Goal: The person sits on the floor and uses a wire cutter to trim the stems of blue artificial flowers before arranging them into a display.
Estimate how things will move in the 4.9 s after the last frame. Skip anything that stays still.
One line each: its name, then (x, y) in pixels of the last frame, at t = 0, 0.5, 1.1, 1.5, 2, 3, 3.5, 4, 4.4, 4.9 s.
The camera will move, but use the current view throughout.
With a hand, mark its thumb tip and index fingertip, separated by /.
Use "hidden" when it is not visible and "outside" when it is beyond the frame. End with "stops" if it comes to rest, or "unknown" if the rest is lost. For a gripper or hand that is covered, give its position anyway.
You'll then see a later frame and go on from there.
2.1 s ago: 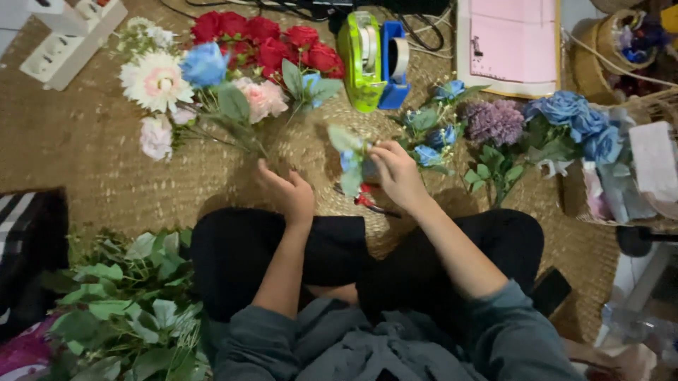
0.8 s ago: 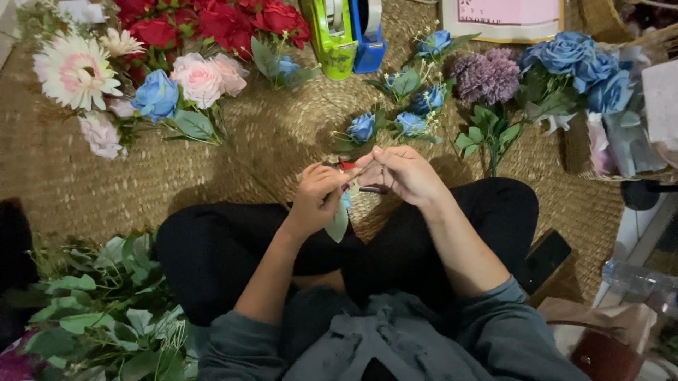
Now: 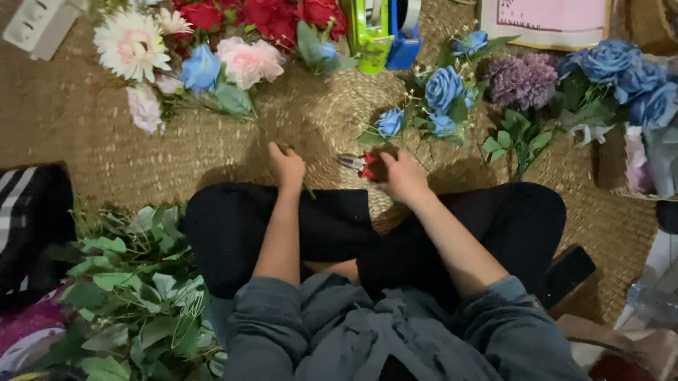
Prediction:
red-handled wire cutter: (368, 166) (360, 160) (358, 164) (361, 161) (368, 160) (365, 154) (365, 152) (360, 154) (363, 164) (365, 167)
blue flower bunch on thick stem: (249, 106) (272, 68) (347, 71) (342, 72) (380, 79) (337, 85) (339, 87) (341, 93) (343, 95) (346, 97)
left hand: (287, 151)/(269, 145) (293, 145)/(292, 138) (325, 141)/(331, 146) (326, 142)/(333, 157) (333, 148)/(340, 154) (316, 137)/(330, 145) (327, 143)/(342, 149) (340, 146)/(346, 156) (342, 151)/(341, 165) (340, 155)/(340, 157)
right hand: (376, 189)/(379, 154) (375, 189)/(362, 161) (369, 192)/(355, 187) (370, 188)/(357, 183) (378, 182)/(369, 182) (372, 185)/(360, 143) (376, 182)/(360, 142) (367, 188)/(353, 156) (365, 189)/(355, 182) (368, 191)/(361, 192)

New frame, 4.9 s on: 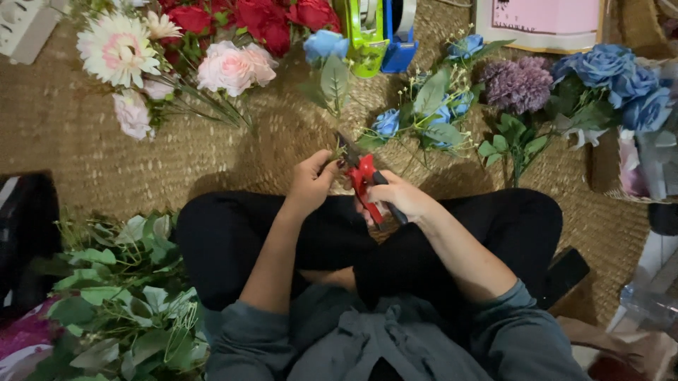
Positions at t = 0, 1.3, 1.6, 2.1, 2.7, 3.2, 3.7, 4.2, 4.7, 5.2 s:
red-handled wire cutter: (363, 176) (367, 181) (359, 171) (377, 157) (370, 174) (385, 175) (367, 170) (356, 166) (368, 159) (363, 154)
blue flower bunch on thick stem: (344, 106) (371, 129) (345, 96) (372, 68) (354, 77) (406, 92) (387, 145) (341, 102) (357, 78) (319, 99)
left hand: (338, 164)/(338, 166) (386, 181)/(374, 168) (381, 180)/(362, 161) (352, 176)/(345, 175) (346, 167)/(345, 163) (340, 174)/(336, 163) (360, 173)/(347, 159) (364, 185)/(358, 158) (345, 171)/(330, 145) (346, 163)/(349, 178)
right hand: (366, 200)/(360, 202) (369, 175)/(369, 168) (359, 177)/(358, 164) (368, 175)/(369, 176) (357, 193)/(357, 197) (367, 191)/(372, 201) (366, 182)/(364, 172) (354, 180)/(350, 172) (366, 184)/(364, 181) (359, 180)/(358, 160)

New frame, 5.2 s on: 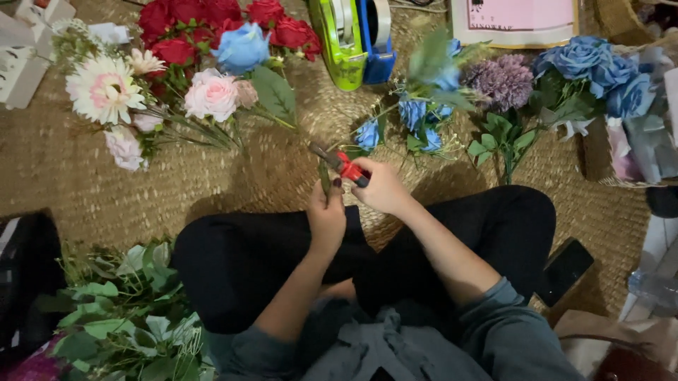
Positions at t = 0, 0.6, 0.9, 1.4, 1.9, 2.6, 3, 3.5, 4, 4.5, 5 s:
red-handled wire cutter: (347, 167) (377, 164) (384, 166) (383, 204) stops
blue flower bunch on thick stem: (302, 116) (324, 142) (329, 128) (357, 105) (412, 145) (428, 114) (403, 187) (439, 172) (392, 211) (440, 168) (348, 101)
left hand: (334, 177)/(338, 191) (360, 179)/(366, 176) (359, 184)/(365, 185) (335, 178)/(347, 193) (351, 185)/(352, 183) (359, 196)/(367, 187) (344, 182)/(346, 171) (339, 174)/(351, 179) (312, 160)/(323, 178) (320, 164)/(328, 178) (283, 160)/(295, 170)
right hand: (351, 191)/(347, 171) (367, 186)/(368, 181) (383, 190)/(383, 183) (378, 156)/(367, 145) (370, 155)/(369, 160) (407, 140)/(396, 157) (368, 178)/(372, 185) (421, 174)/(410, 173) (373, 223)/(365, 220) (395, 183)/(383, 185) (392, 196)/(390, 167)

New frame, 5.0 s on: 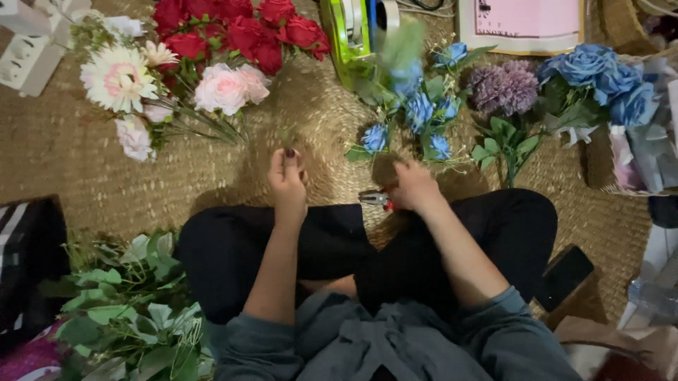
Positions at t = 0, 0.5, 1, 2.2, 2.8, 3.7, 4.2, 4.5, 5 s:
red-handled wire cutter: (386, 200) (386, 200) (352, 186) (342, 151) (352, 166) (355, 169) (360, 165) (353, 167) (349, 162)
blue flower bunch on thick stem: (355, 95) (298, 104) (291, 114) (293, 130) (354, 113) (375, 120) (371, 126) (388, 111) (418, 108)
left hand: (289, 152)/(300, 162) (275, 151)/(282, 161) (292, 154)/(294, 160) (315, 167)/(339, 188) (312, 169)/(326, 167) (317, 166)/(331, 180) (327, 172)/(334, 185) (318, 159)/(315, 151) (368, 191)/(353, 166)
right hand: (395, 193)/(394, 165) (404, 187)/(403, 177) (366, 210)/(368, 169) (345, 178)/(341, 160) (345, 208)/(345, 199) (357, 216)/(345, 205) (368, 218)/(355, 217) (344, 201)/(353, 204) (343, 180)/(348, 154)

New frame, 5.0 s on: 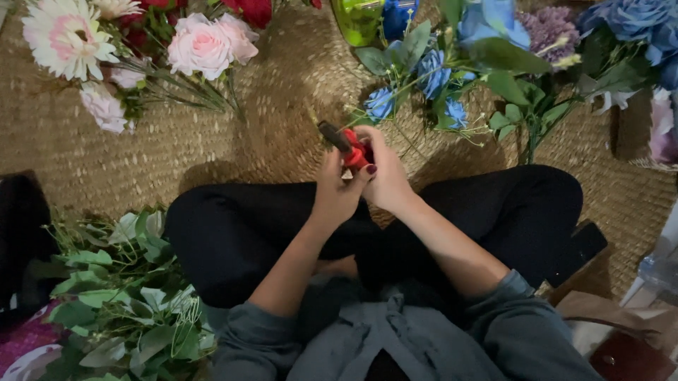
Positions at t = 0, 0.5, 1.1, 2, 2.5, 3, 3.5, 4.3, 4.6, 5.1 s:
red-handled wire cutter: (350, 149) (351, 144) (382, 117) (595, 203) (483, 141) (358, 162) (388, 201) (421, 157) stops
blue flower bunch on thick stem: (434, 74) (421, 73) (332, 130) (82, 266) hidden hidden hidden hidden hidden hidden
blue rose stem with leaves: hidden hidden hidden hidden hidden (480, 111) (480, 111) (394, 75) (428, 101) (380, 137)
left hand: (372, 169)/(355, 141) (369, 161)/(360, 154) (330, 154)/(332, 163) (68, 299)/(86, 292) outside (364, 229)/(338, 188) (350, 221)/(346, 217) (371, 155)/(378, 155) (380, 186)/(392, 181) (384, 189)/(380, 149)
right hand: (344, 160)/(349, 128) (351, 157)/(349, 151) (382, 144)/(391, 134) (561, 200)/(588, 208) (480, 151)/(496, 157) (366, 158)/(364, 173) (396, 207)/(410, 205) (408, 126)/(398, 123) (399, 123)/(395, 136) (384, 171)/(390, 173)

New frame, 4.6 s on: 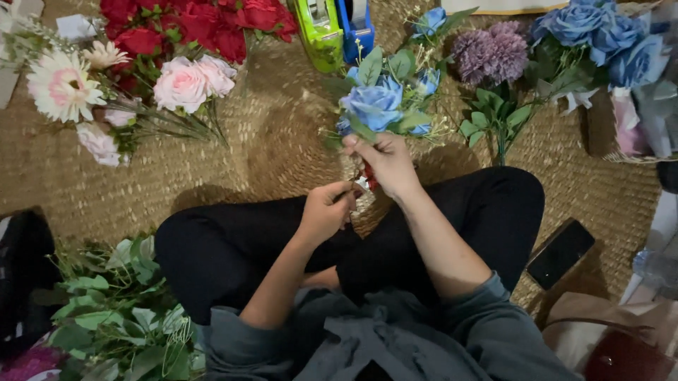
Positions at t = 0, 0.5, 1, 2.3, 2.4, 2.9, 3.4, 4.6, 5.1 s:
blue rose stem with leaves: (371, 116) (329, 152) (307, 151) (281, 166) (282, 165) (276, 166) (270, 165) (273, 217) (263, 227)
left hand: (347, 198)/(358, 192) (343, 199)/(339, 163) (292, 173)/(285, 140) (297, 174)/(283, 154) (296, 173)/(282, 154) (288, 171)/(276, 151) (281, 167)/(266, 147) (340, 182)/(340, 201) (316, 177)/(322, 195)
right hand: (350, 138)/(350, 150) (345, 183)/(349, 184) (336, 158)/(323, 160) (310, 188)/(311, 179) (315, 185)/(314, 182) (321, 180)/(312, 187) (328, 171)/(317, 177) (351, 156)/(346, 165) (344, 152)/(337, 137)

